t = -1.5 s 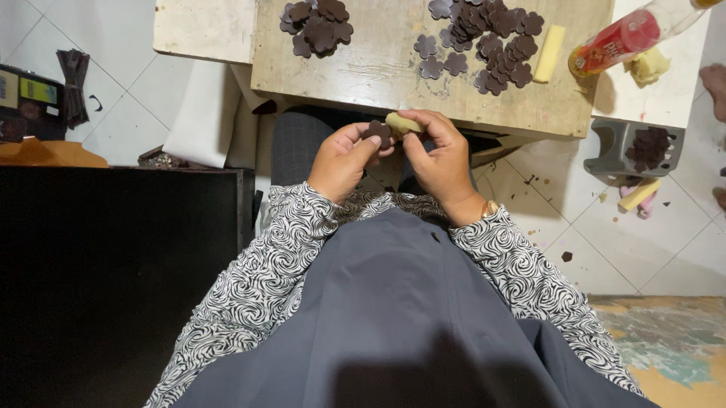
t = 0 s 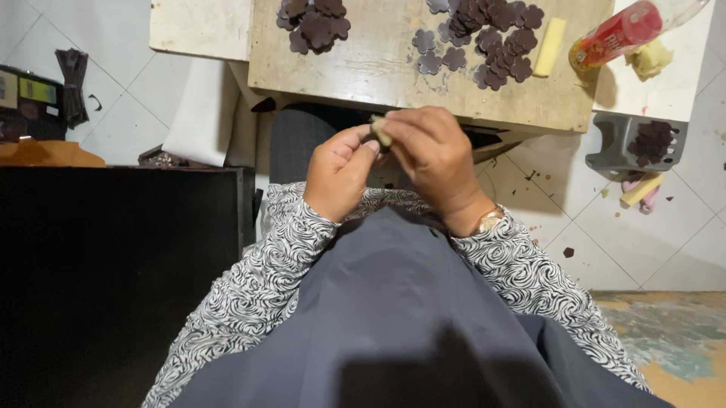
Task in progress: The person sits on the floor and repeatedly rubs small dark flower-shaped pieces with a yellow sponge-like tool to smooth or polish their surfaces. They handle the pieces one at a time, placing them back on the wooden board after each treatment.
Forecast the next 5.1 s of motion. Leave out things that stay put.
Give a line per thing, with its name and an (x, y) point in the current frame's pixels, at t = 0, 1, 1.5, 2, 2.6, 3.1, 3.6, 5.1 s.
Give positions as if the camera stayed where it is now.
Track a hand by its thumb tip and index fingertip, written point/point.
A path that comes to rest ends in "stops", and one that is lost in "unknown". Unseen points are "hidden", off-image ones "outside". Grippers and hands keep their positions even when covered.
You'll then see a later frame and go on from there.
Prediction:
dark brown flower-shaped piece: (372, 137) (382, 132) (397, 126) (384, 117) (373, 99) (378, 108) (379, 99) hidden
folded yellow sponge: (381, 133) (415, 121) (428, 121) (415, 119) (369, 119) (400, 49) (382, 129) (357, 135)
left hand: (376, 141)/(390, 128) (375, 139)/(390, 122) (381, 127)/(403, 125) (369, 123)/(391, 118) (356, 104)/(386, 96) (358, 115)/(385, 97) (361, 104)/(396, 99) (377, 135)/(392, 115)
right hand: (387, 134)/(385, 118) (423, 126)/(419, 104) (432, 129)/(434, 110) (420, 130)/(422, 121) (379, 136)/(372, 126) (379, 48)/(367, 42) (404, 131)/(402, 132) (385, 145)/(377, 129)

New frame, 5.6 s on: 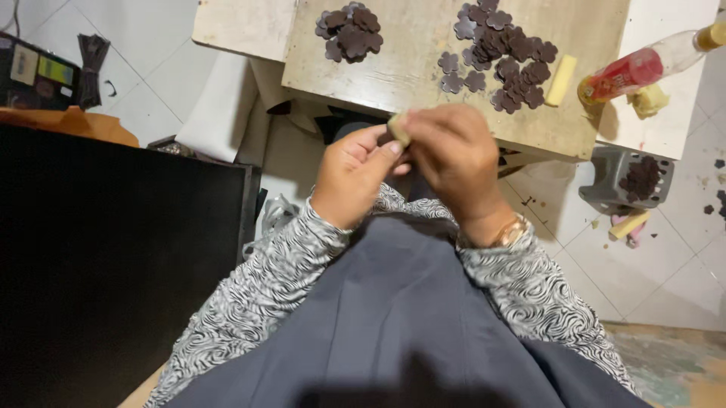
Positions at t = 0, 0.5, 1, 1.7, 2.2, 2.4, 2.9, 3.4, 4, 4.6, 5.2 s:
dark brown flower-shaped piece: (388, 139) (394, 136) (403, 136) (401, 147) (399, 154) (399, 157) (395, 154) (391, 142) (385, 130) (392, 143) (396, 140)
folded yellow sponge: (399, 128) (427, 125) (449, 122) (404, 130) (393, 138) (428, 121) (423, 125) (446, 128) (407, 148) (419, 135) (430, 134)
left hand: (398, 142)/(413, 126) (371, 142)/(394, 139) (390, 139)/(408, 130) (394, 158)/(398, 110) (389, 152)/(392, 111) (386, 161)/(389, 117) (386, 162)/(381, 112) (375, 152)/(376, 109) (376, 134)/(368, 94) (377, 141)/(373, 108) (388, 146)/(391, 133)
right hand: (410, 137)/(409, 121) (425, 132)/(424, 119) (458, 132)/(451, 113) (421, 155)/(417, 136) (404, 164)/(403, 151) (427, 136)/(425, 121) (421, 143)/(420, 127) (449, 142)/(449, 122) (410, 167)/(411, 150) (419, 148)/(421, 134) (437, 138)/(435, 118)

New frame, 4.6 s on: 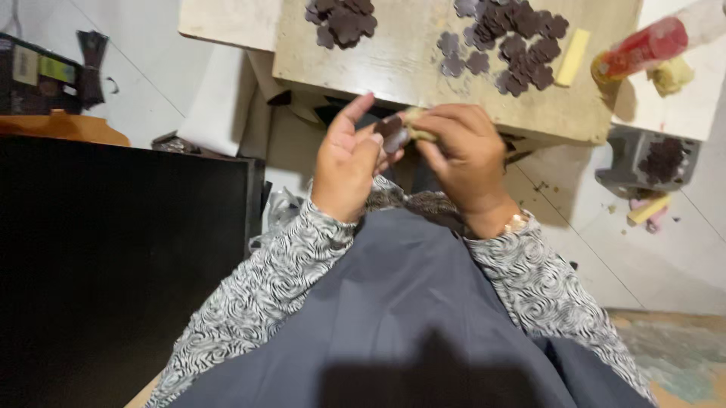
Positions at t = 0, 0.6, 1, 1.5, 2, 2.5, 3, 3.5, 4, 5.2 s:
dark brown flower-shaped piece: (391, 134) (395, 130) (389, 138) (390, 143) (394, 146) (383, 127) (345, 37) hidden hidden hidden
folded yellow sponge: (417, 125) (430, 123) (406, 140) (422, 129) (422, 129) (389, 152) (482, 150) (496, 157) (489, 162) (527, 155)
left hand: (375, 132)/(370, 97) (386, 137)/(389, 123) (390, 142)/(380, 119) (381, 141)/(371, 114) (379, 149)/(372, 107) (373, 131)/(363, 97) (340, 47)/(322, 28) (437, 102)/(398, 33) (503, 39)/outside (461, 66)/(454, 35)
right hand: (419, 138)/(420, 123) (437, 127)/(435, 105) (408, 146)/(409, 124) (420, 138)/(419, 115) (419, 134)/(416, 116) (397, 162)/(392, 147) (480, 151)/(479, 141) (502, 147)/(498, 141) (493, 156)/(491, 147) (532, 144)/(530, 133)

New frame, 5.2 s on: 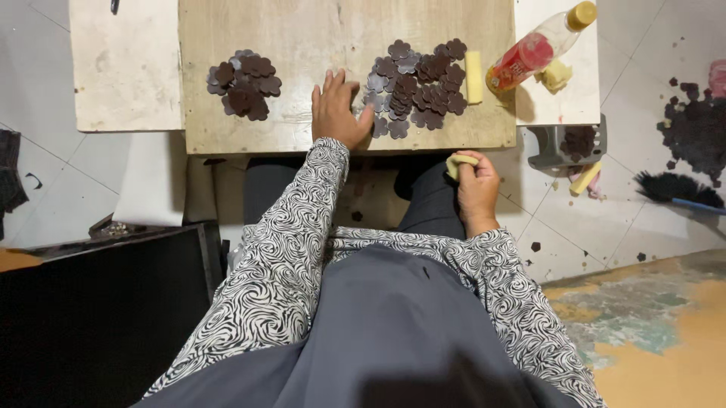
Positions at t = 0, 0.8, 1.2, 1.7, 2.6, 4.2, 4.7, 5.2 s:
folded yellow sponge: (458, 163) (433, 155) (426, 151) (425, 150) (512, 110) hidden hidden (610, 108)
left hand: (376, 97)/(361, 70) (375, 98)/(359, 85) (370, 93)/(359, 83) (357, 86)/(354, 72) (362, 83)/(357, 83) (356, 81)/(352, 79) (347, 83)/(344, 83) (355, 80)/(352, 77)
right hand: (460, 152)/(456, 143) (430, 140)/(427, 128) (422, 137)/(419, 126) (423, 131)/(419, 121) (515, 99)/(508, 103) unknown

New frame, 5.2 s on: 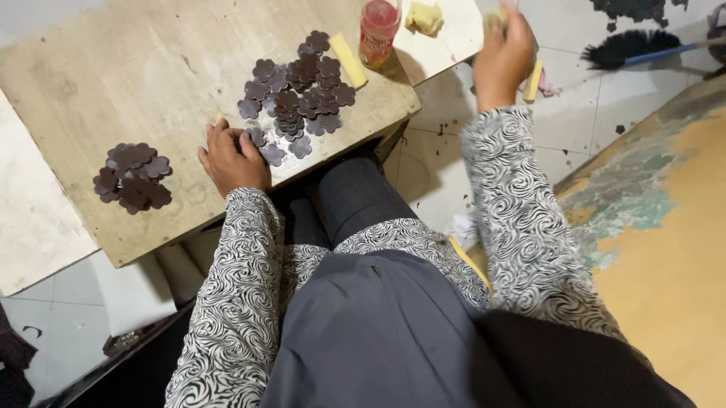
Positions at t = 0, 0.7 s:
folded yellow sponge: (493, 25) (475, 139)
right hand: outside (473, 124)/(470, 120)

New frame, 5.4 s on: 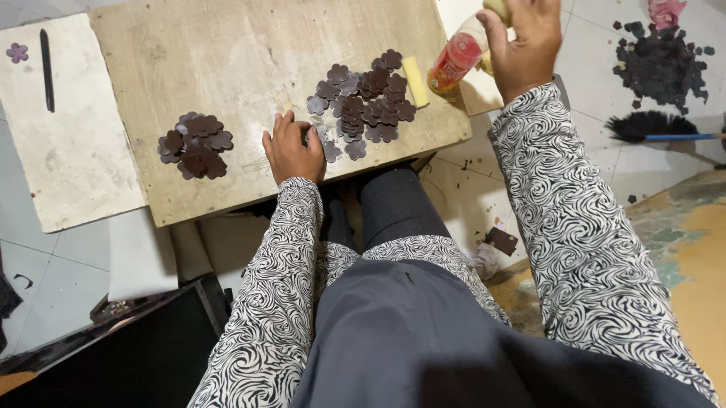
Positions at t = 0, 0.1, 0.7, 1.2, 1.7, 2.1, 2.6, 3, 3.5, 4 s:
folded yellow sponge: (496, 9) (495, 10) (492, 13) (470, 109) (516, 98) (554, 88) hidden hidden hidden hidden
plastic bottle with red label: (459, 54) (460, 54) (462, 52) (414, 130) (434, 115) (478, 110) hidden hidden hidden hidden
left hand: (315, 114)/(309, 110) (316, 115)/(310, 111) (320, 115)/(310, 109) (316, 116)/(305, 110) (318, 114)/(303, 105) (313, 152)/(303, 136) (304, 316)/(298, 316) (267, 335)/(238, 331) (241, 336)/(206, 328) (270, 339)/(233, 331)

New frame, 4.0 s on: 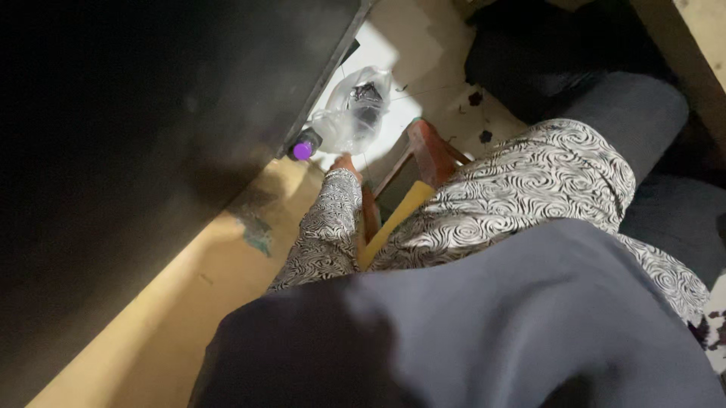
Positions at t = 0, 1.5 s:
left hand: (358, 147)/(339, 100) (381, 118)/(371, 114)
right hand: (532, 96)/(544, 90) (707, 182)/(725, 178)

